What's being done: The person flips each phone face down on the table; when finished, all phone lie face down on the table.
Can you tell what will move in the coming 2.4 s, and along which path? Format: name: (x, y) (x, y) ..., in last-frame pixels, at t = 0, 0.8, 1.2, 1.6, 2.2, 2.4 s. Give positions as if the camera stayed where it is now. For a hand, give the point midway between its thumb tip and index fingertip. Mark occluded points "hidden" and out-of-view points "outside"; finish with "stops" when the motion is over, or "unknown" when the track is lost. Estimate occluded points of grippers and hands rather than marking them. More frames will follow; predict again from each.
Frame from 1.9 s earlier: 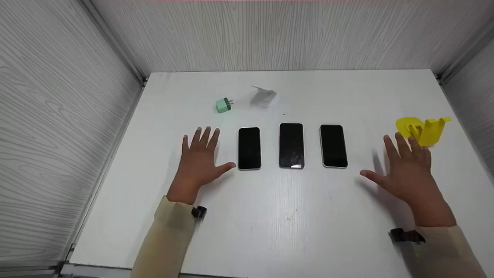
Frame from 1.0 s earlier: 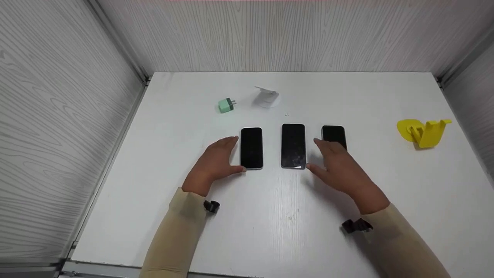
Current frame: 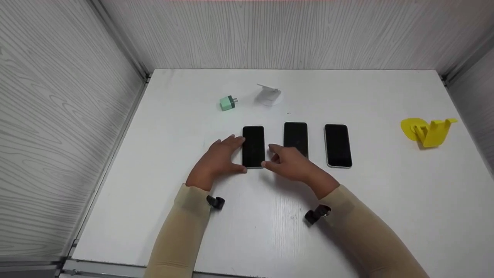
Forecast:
left hand: (242, 150) (242, 152) (242, 152) (240, 145) (251, 118) (249, 121)
right hand: (261, 151) (261, 142) (249, 147) stops

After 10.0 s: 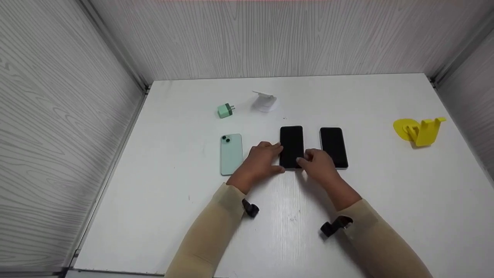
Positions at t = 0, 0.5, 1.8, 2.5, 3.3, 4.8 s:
left hand: (280, 153) (280, 153) (286, 128) (281, 127) (274, 127) (273, 133)
right hand: (297, 157) (291, 146) (287, 151) (284, 151) (290, 161) (293, 163)

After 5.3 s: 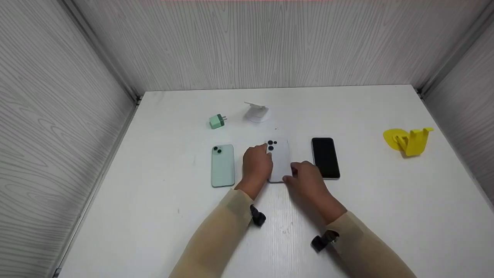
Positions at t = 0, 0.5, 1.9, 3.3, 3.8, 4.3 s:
left hand: (265, 144) (269, 150) (270, 148) (314, 168) stops
right hand: (286, 174) (287, 173) (332, 170) (330, 163) stops

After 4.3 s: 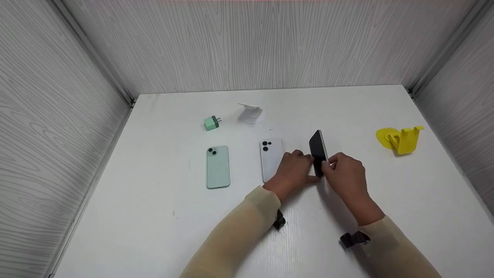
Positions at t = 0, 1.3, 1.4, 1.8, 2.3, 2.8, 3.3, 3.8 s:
left hand: (311, 168) (316, 144) (315, 144) (308, 145) (310, 142) (309, 143) (311, 144) (312, 147)
right hand: (323, 160) (320, 160) (319, 160) (314, 162) (320, 166) (328, 168) stops

